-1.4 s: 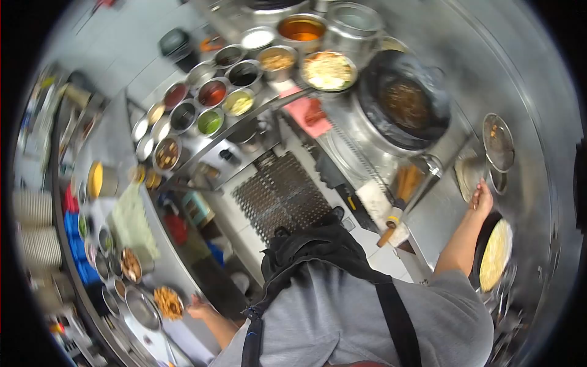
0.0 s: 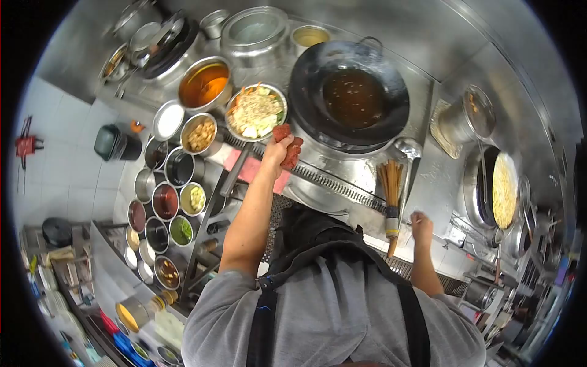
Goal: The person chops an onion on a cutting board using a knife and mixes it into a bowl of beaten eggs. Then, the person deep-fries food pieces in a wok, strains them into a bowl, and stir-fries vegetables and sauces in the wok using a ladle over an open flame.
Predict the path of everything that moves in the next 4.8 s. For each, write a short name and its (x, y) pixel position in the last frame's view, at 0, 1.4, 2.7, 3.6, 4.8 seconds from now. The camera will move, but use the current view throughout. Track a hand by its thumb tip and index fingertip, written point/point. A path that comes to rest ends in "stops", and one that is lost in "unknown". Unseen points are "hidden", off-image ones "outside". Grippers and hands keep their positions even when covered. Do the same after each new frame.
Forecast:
black wok: (350, 95) (475, 122) (523, 128) (345, 102) (347, 91)
red cloth: (289, 148) (450, 158) (510, 166) (315, 151) (266, 170)
long steel ladle with wooden handle: (405, 183) (495, 215) (552, 201) (419, 148) (272, 146)
left hand: (292, 133)/(296, 136) (457, 146)/(458, 147) (512, 158)/(517, 172) (319, 144)/(322, 140) (271, 179)/(260, 176)
right hand: (411, 215)/(414, 213) (488, 288)/(494, 284) (543, 273)/(549, 265) (411, 220)/(413, 216) (315, 212)/(313, 205)

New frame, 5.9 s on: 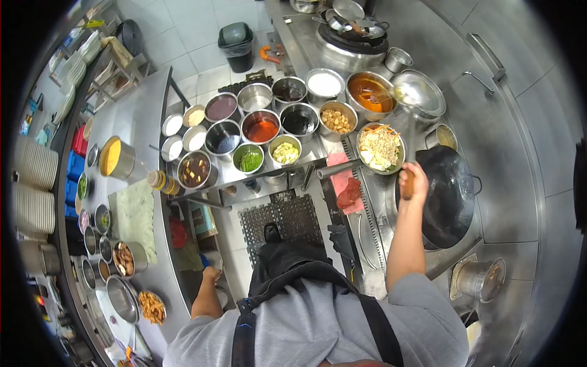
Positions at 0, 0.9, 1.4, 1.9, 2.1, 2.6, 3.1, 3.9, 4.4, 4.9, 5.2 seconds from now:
long steel ladle with wooden handle: (412, 136) (428, 237) hidden hidden hidden hidden hidden hidden hidden hidden hidden
left hand: (222, 270)/(217, 272) (224, 273)/(220, 268) (233, 322)/(236, 321) outside outside outside outside outside (117, 363)/(113, 356) (111, 327)/(107, 321) (110, 334)/(107, 331)
right hand: (410, 165)/(410, 161) (414, 257)/(424, 248) (250, 220)/(248, 213) (196, 332)/(193, 330) outside outside outside outside outside (122, 352)/(122, 351) (119, 350)/(123, 348)

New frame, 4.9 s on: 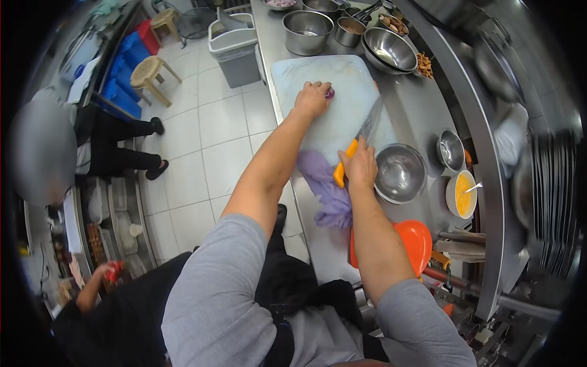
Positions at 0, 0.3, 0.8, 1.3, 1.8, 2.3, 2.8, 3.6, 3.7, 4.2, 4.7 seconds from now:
orange-handled knife: (360, 138) (353, 135) (320, 128) (328, 131) (325, 122) (333, 132) (330, 133) (327, 127) (327, 128) (324, 123) (336, 146)
red onion: (328, 93) (313, 119) (314, 118) (322, 120) (321, 120) (320, 118) (323, 123) (326, 123) (326, 122) (329, 121) (347, 102)
left hand: (327, 101)/(328, 85) (308, 123)/(314, 109) (307, 120)/(312, 109) (316, 117)/(318, 110) (315, 116)/(317, 110) (318, 118)/(319, 110) (318, 116)/(323, 115) (318, 115)/(322, 113) (319, 115)/(321, 113) (320, 114)/(322, 113) (344, 104)/(345, 99)
right hand: (350, 153)/(365, 137) (343, 148)/(354, 142) (323, 135)/(324, 137) (336, 135)/(336, 136) (329, 126)/(330, 127) (338, 138)/(338, 142) (337, 140)/(337, 142) (333, 130)/(332, 134) (332, 132)/(331, 135) (332, 128)/(328, 134) (342, 148)/(340, 149)

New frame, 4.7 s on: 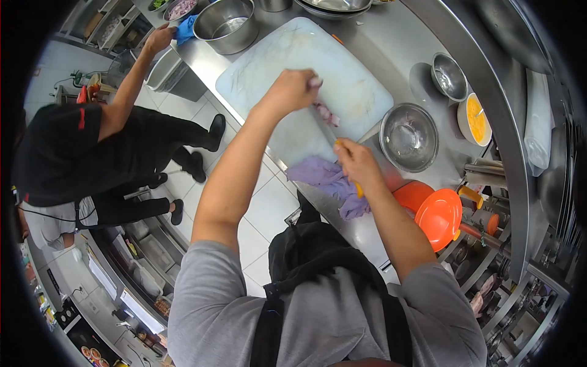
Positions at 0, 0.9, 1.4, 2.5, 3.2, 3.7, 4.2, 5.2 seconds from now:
orange-handled knife: (328, 134) (312, 120) (308, 120) (309, 124) (350, 115) (346, 112) (342, 112) (352, 151)
red onion: (316, 86) (310, 122) (310, 119) (322, 115) (330, 103) (329, 98) (328, 97) (331, 119)
left hand: (315, 96)/(312, 87) (300, 127)/(301, 121) (300, 125)/(301, 121) (302, 133)/(303, 130) (333, 119)/(336, 114) (339, 124)/(338, 123) (335, 125)/(336, 122) (331, 94)/(329, 82)
right hand: (337, 148)/(335, 146) (324, 138)/(324, 137) (322, 140)/(324, 140) (322, 144)/(323, 142) (355, 132)/(353, 133) (354, 133)/(354, 132) (349, 133)/(347, 134) (354, 180)/(365, 163)

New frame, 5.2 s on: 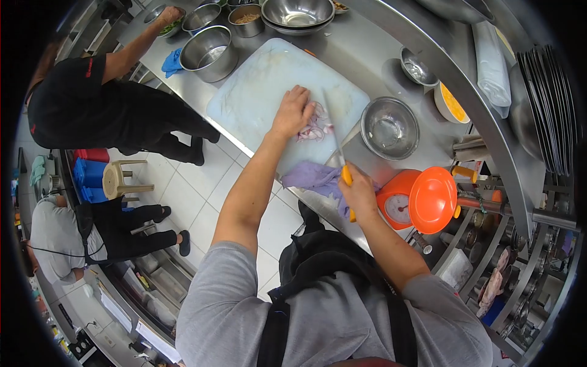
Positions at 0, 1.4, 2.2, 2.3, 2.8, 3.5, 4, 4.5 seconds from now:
orange-handled knife: (338, 151) (326, 101) stops
red onion: (314, 124) (255, 125) (257, 181) (270, 189) (457, 276) (518, 175) (494, 103) (465, 97)
left hand: (309, 101)/(306, 92) (244, 117)/(248, 108) (249, 170)/(254, 162) (258, 175)/(264, 167) (458, 261)/(462, 256) (519, 164)/(521, 164) (488, 95)/(487, 92) (463, 90)/(459, 90)
right hand: (344, 176)/(351, 159) (330, 135)/(333, 119) (304, 128)/(303, 127) (306, 140)/(305, 137) (487, 264)/(486, 261) (521, 143)/(519, 140) (481, 91)/(476, 87) (476, 70)/(473, 70)

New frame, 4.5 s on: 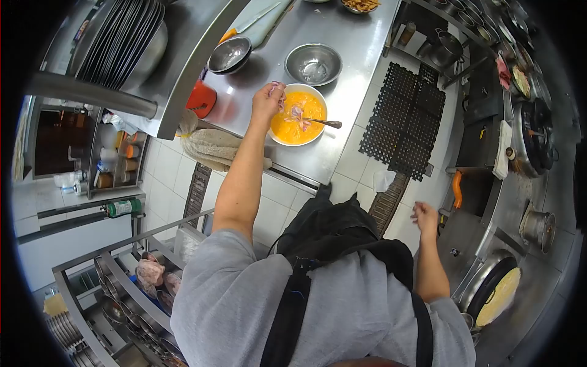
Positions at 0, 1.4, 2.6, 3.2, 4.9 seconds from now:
long steel ladle with wooden handle: hidden (550, 128) (551, 114) (550, 122) hidden
red onion: (277, 94) (475, 62) (553, 97) (553, 97) hidden
left hand: (281, 85)/(284, 86) (476, 51)/(477, 57) (520, 71)/(516, 72) (441, 54)/(437, 54) unknown
right hand: (416, 206)/(414, 203) (536, 136)/(541, 142) (541, 132)/(541, 137) (540, 142)/(539, 146) unknown

